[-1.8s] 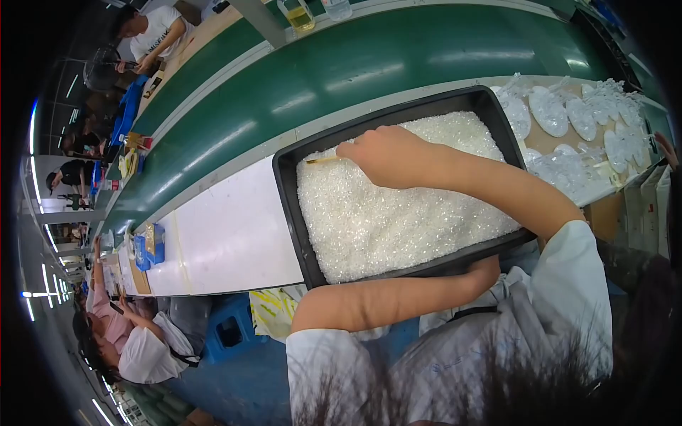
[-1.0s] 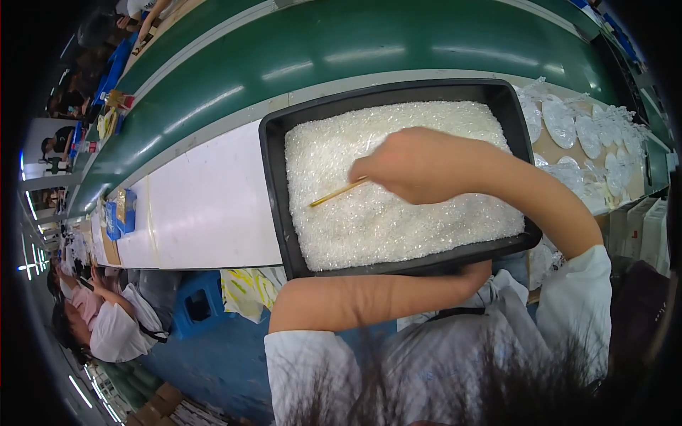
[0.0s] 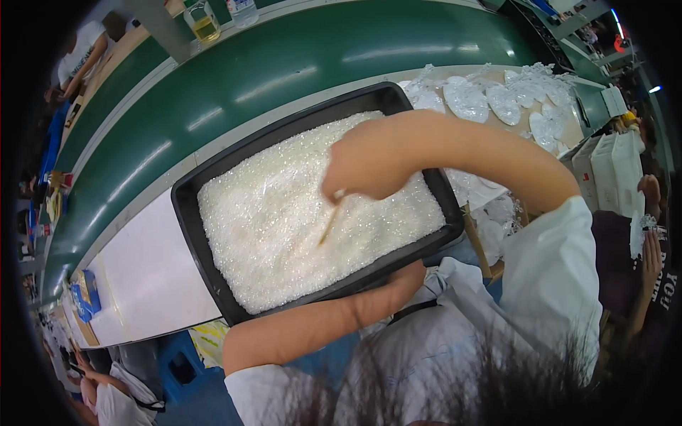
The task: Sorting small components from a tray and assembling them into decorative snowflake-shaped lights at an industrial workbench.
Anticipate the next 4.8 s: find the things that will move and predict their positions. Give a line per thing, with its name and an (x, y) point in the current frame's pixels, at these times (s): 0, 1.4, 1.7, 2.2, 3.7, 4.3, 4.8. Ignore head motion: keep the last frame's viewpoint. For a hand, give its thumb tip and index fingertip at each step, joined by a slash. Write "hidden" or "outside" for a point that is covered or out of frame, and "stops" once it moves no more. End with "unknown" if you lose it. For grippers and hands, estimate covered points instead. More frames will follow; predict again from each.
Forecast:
thin wooden stick: (330, 223) (333, 168) (222, 208) (372, 144) (379, 142) (219, 188) (267, 270)
right hand: (357, 189)/(345, 196) (376, 202)/(361, 176) (271, 224)/(248, 206) (405, 182)/(389, 152) (400, 179)/(395, 157) (265, 184)/(241, 180) (308, 242)/(280, 247)

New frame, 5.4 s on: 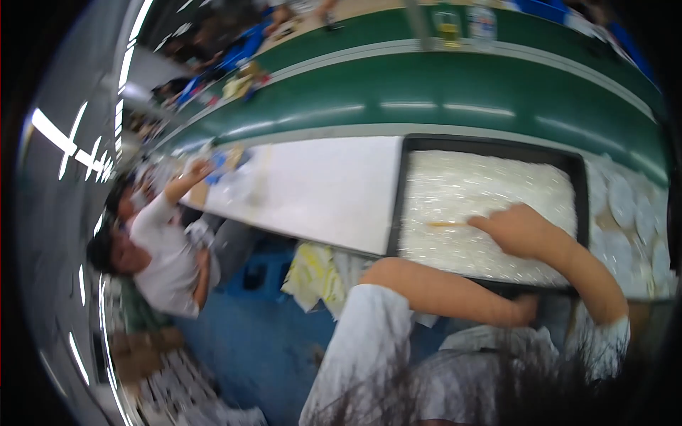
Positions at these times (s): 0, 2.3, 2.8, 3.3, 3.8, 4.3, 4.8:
thin wooden stick: (448, 224) (489, 218) hidden hidden hidden hidden hidden
clear round snowflake light: hidden (315, 180) (480, 182) hidden (651, 286) (644, 276) (651, 286)
left hand: (516, 318)/(519, 310) (354, 131)/(354, 119) (519, 55)/(515, 47) unknown
right hand: (507, 234)/(486, 222) (511, 248)/(501, 240) (480, 227)/(482, 225) (471, 218)/(477, 218) (501, 225)/(505, 216) (514, 209)/(514, 196) (490, 227)/(482, 214)

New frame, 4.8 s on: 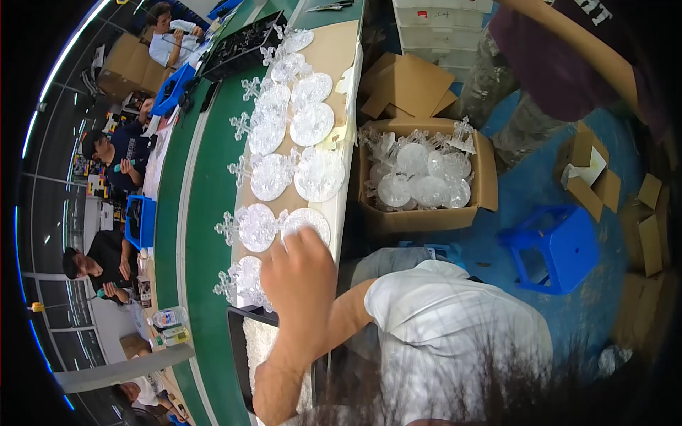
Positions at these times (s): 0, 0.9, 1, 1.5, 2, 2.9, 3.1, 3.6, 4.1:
thin wooden stick: hidden hidden (284, 372) (294, 369) (273, 360) (312, 397) (296, 391) (318, 405) (278, 387)
left hand: (313, 235)/(312, 244) (340, 292)/(338, 287) (339, 291)/(337, 286) (355, 284)/(353, 277) (389, 281)/(384, 273) (427, 283)/(419, 281) (422, 283)/(415, 281) (413, 284)/(406, 283) (407, 293)/(401, 292)
right hand: (284, 399)/(278, 400) (285, 361)/(286, 360) (285, 362)/(286, 362) (295, 357)/(295, 356) (286, 345)/(282, 347) (310, 376)/(306, 380) (304, 377)/(297, 382) (315, 383)/(312, 390) (289, 372)/(280, 376)

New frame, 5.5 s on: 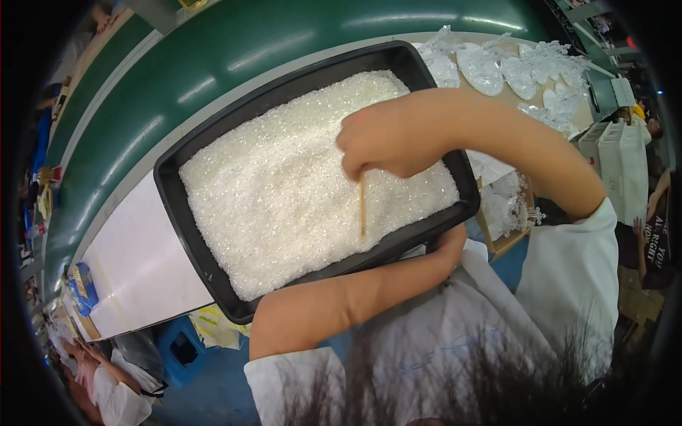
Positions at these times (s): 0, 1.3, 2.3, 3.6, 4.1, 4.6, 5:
thin wooden stick: (363, 204) (396, 160) (243, 187) (290, 185) (326, 136) (347, 162) (381, 178)
left hand: (440, 223)/(436, 214) (430, 234)/(430, 225) (432, 226)/(429, 216) (434, 232)/(432, 225) (428, 232)/(426, 226) (428, 232)/(425, 225) (439, 225)/(438, 216)
right hand: (375, 165)/(364, 174) (387, 122)/(390, 126) (309, 190)/(294, 179) (357, 184)/(342, 177) (385, 159)/(368, 143) (410, 176)/(394, 160) (441, 191)/(426, 174)

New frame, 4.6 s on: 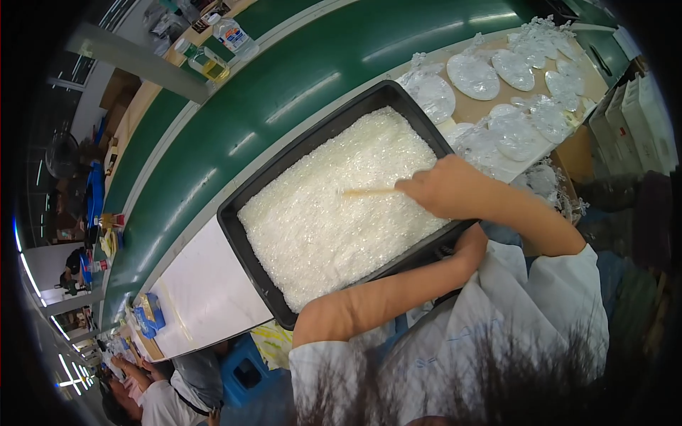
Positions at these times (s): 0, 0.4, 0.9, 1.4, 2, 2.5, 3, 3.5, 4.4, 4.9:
thin wooden stick: (369, 192) (397, 200) (441, 165) (444, 168) (421, 204) (441, 175) (455, 169) (452, 152) (433, 147) (403, 108)
left hand: (466, 243)/(463, 237) (472, 234)/(471, 226) (463, 246)/(461, 239) (458, 243)/(457, 236) (466, 239)/(469, 230) (462, 243)/(461, 239) stops
right hand: (423, 193)/(408, 183) (451, 201)/(435, 190) (482, 186)/(475, 174) (481, 190)/(474, 178) (462, 205)/(462, 199) (476, 189)/(475, 185) (490, 163)/(493, 161) (470, 128)/(477, 128) (443, 114)/(450, 115) (421, 85)/(426, 87)

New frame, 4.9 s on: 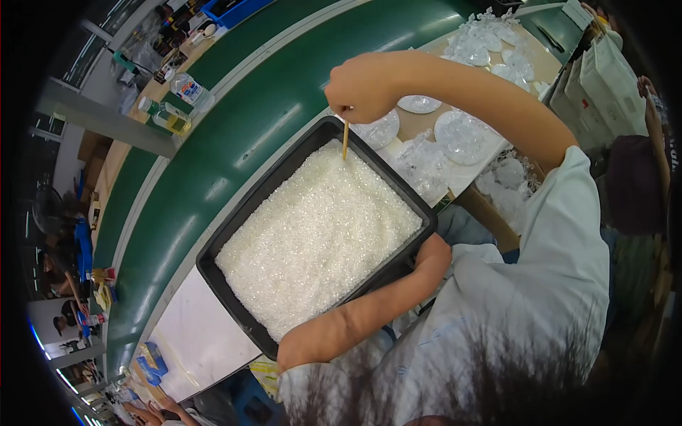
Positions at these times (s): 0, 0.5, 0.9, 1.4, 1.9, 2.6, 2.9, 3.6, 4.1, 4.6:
thin wooden stick: (345, 138) (344, 125) (363, 190) (360, 215) (331, 185) (351, 183) (346, 188) stops
left hand: (432, 257)/(432, 254) (432, 257)/(432, 254) (431, 256)/(431, 254) (423, 255)/(429, 253) (435, 254)/(434, 249) (334, 217)/(333, 216) (299, 204)/(293, 207) (298, 202)/(294, 207) (303, 203)/(299, 206) (304, 204)/(300, 207)
right hand: (358, 113)/(365, 114) (361, 103)/(362, 105) (364, 154)/(368, 152) (364, 179)/(368, 177) (361, 162)/(363, 159) (384, 198)/(379, 189) (381, 203)/(377, 195) (383, 207)/(376, 195) stops

